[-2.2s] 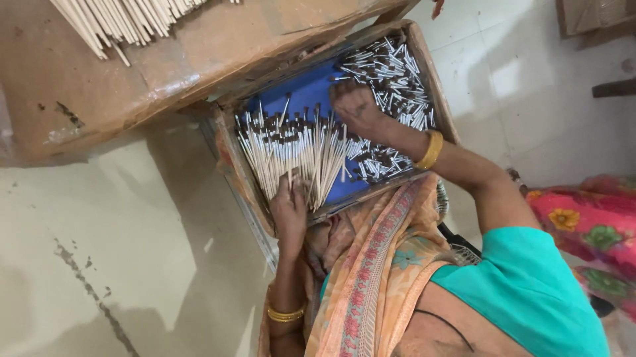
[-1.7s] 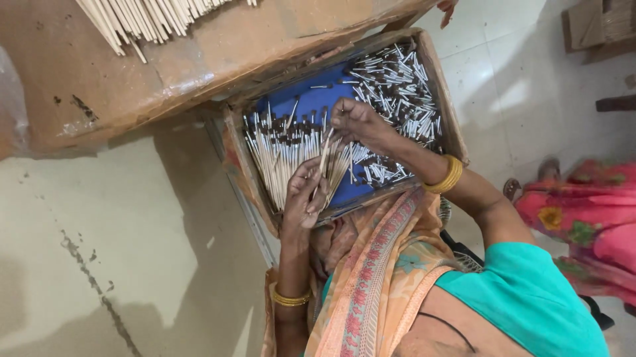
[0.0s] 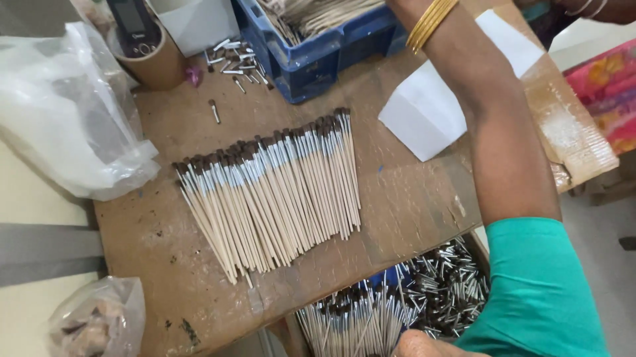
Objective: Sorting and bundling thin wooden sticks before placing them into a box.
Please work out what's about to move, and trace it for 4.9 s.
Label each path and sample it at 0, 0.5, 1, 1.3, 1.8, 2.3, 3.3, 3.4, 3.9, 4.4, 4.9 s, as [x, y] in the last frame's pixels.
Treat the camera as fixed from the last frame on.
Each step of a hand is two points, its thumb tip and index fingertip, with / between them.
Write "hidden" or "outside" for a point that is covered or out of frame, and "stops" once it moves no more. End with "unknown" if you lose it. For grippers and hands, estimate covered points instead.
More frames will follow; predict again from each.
bundle of plain wooden sticks: hidden hidden [420, 152] [423, 150] [451, 200] outside [409, 349] [411, 349] [409, 344] [399, 335] [392, 347]

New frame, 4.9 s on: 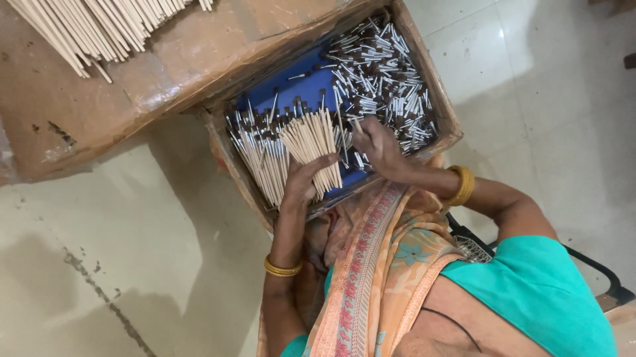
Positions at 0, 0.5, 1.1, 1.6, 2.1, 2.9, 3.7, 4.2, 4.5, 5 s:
left hand: [333, 157]/[325, 142] [327, 155]/[312, 156] [334, 158]/[324, 141] [336, 159]/[327, 141] [333, 157]/[324, 142] [338, 156]/[327, 139] [326, 155]/[313, 143] [330, 155]/[310, 135] [326, 154]/[302, 151] [324, 156]/[316, 142]
right hand: [350, 150]/[349, 143] [352, 159]/[340, 157] [337, 141]/[340, 143] [339, 145]/[343, 151] [342, 136]/[340, 141] [343, 142]/[345, 138] [346, 161]/[336, 154] [347, 129]/[347, 136] [351, 163]/[330, 160] [346, 164]/[333, 163]

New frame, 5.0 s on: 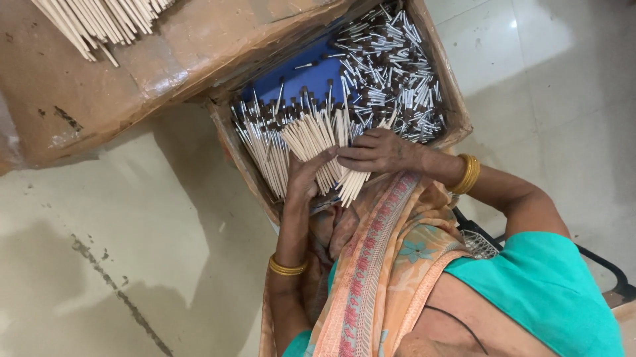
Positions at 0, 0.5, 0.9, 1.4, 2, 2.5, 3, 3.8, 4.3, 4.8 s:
bundle of plain wooden sticks: [320, 146] [329, 148] [321, 148] [320, 150] [329, 148] [324, 153] [327, 156] [330, 150] [321, 157] [293, 175]
left hand: [331, 151]/[323, 136] [342, 155]/[327, 135] [334, 154]/[326, 139] [329, 155]/[316, 138] [344, 158]/[328, 139] [339, 158]/[335, 145] [335, 156]/[326, 144] [340, 158]/[307, 154] [335, 158]/[331, 143] [302, 170]/[298, 160]
right hand: [353, 160]/[340, 158] [349, 138]/[350, 136] [360, 167]/[337, 164] [355, 166]/[340, 163] [337, 150]/[343, 145] [367, 131]/[365, 120] [354, 159]/[346, 157] [349, 140]/[351, 139] [358, 126]/[360, 121] [342, 135]/[341, 119]

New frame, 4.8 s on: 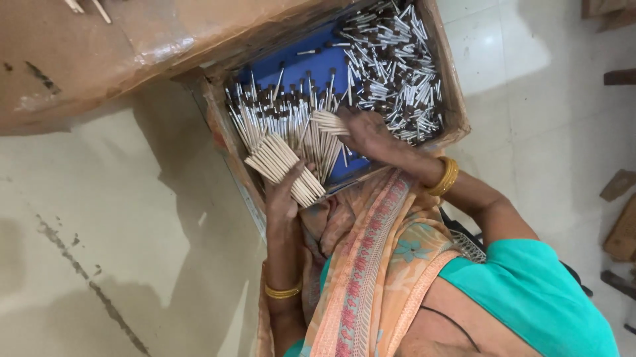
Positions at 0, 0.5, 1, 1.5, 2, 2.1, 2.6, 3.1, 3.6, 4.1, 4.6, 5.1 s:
bundle of plain wooden sticks: [287, 169] [308, 143] [318, 152] [320, 155] [327, 158] [330, 158] [338, 134] [342, 150] [347, 128] [360, 132] [354, 120] [351, 150]
left hand: [298, 164]/[294, 153] [320, 144]/[317, 131] [319, 144]/[320, 134] [323, 148]/[318, 136] [326, 145]/[319, 134] [325, 145]/[319, 134] [341, 147]/[333, 136] [329, 147]/[331, 138] [336, 145]/[306, 144] [324, 152]/[323, 143] [338, 149]/[330, 140] [332, 159]/[329, 133]
right hand: [339, 131]/[338, 114] [362, 144]/[359, 122] [357, 160]/[335, 158] [353, 157]/[330, 157] [351, 157]/[335, 157] [350, 157]/[338, 156] [344, 132]/[345, 125] [359, 157]/[352, 140] [345, 140]/[349, 130] [364, 144]/[362, 134] [346, 139]/[353, 127] [353, 159]/[349, 134]

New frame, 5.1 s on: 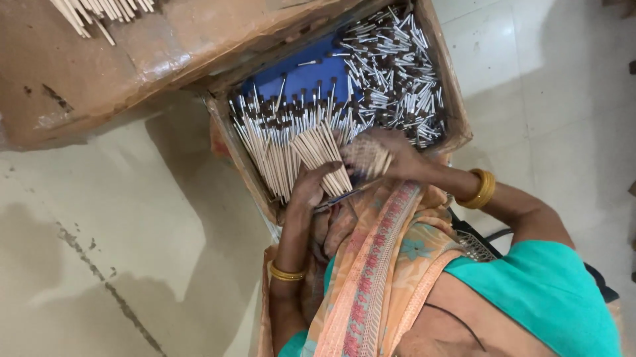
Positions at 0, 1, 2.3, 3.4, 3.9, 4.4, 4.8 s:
bundle of plain wooden sticks: [358, 157] [352, 165] [351, 138] [351, 148] [345, 172] [356, 159] [350, 132]
left hand: [339, 166]/[336, 141] [340, 168]/[345, 146] [342, 171]/[339, 153] [327, 162]/[334, 155] [326, 164]/[328, 155] [325, 152]/[326, 126] [334, 160]/[327, 135]
right hand: [360, 166]/[355, 142] [361, 173]/[351, 150] [344, 156]/[345, 138] [351, 169]/[343, 138] [359, 185]/[329, 167] [354, 154]/[349, 139] [340, 145]/[340, 119]

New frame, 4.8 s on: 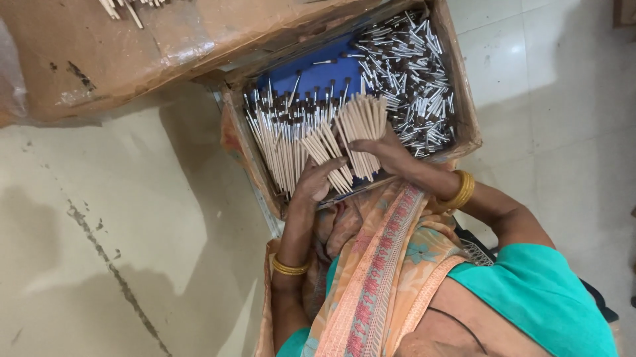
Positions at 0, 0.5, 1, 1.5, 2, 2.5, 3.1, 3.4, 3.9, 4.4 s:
bundle of plain wooden sticks: [361, 134] [369, 140] [355, 176] [355, 175] [368, 164] [366, 121] [377, 120] outside outside outside
left hand: [343, 161]/[337, 137] [337, 163]/[343, 141] [344, 164]/[350, 129] [340, 160]/[348, 130] [343, 154]/[348, 125] [341, 157]/[342, 136] [364, 179]/[364, 167] [356, 206]/[364, 195] outside outside
right hand: [351, 146]/[351, 121] [363, 158]/[357, 130] [358, 177]/[343, 160] [364, 174]/[344, 160] [365, 165]/[359, 144] [351, 151]/[351, 124] [363, 141]/[351, 122] [418, 9]/outside outside outside

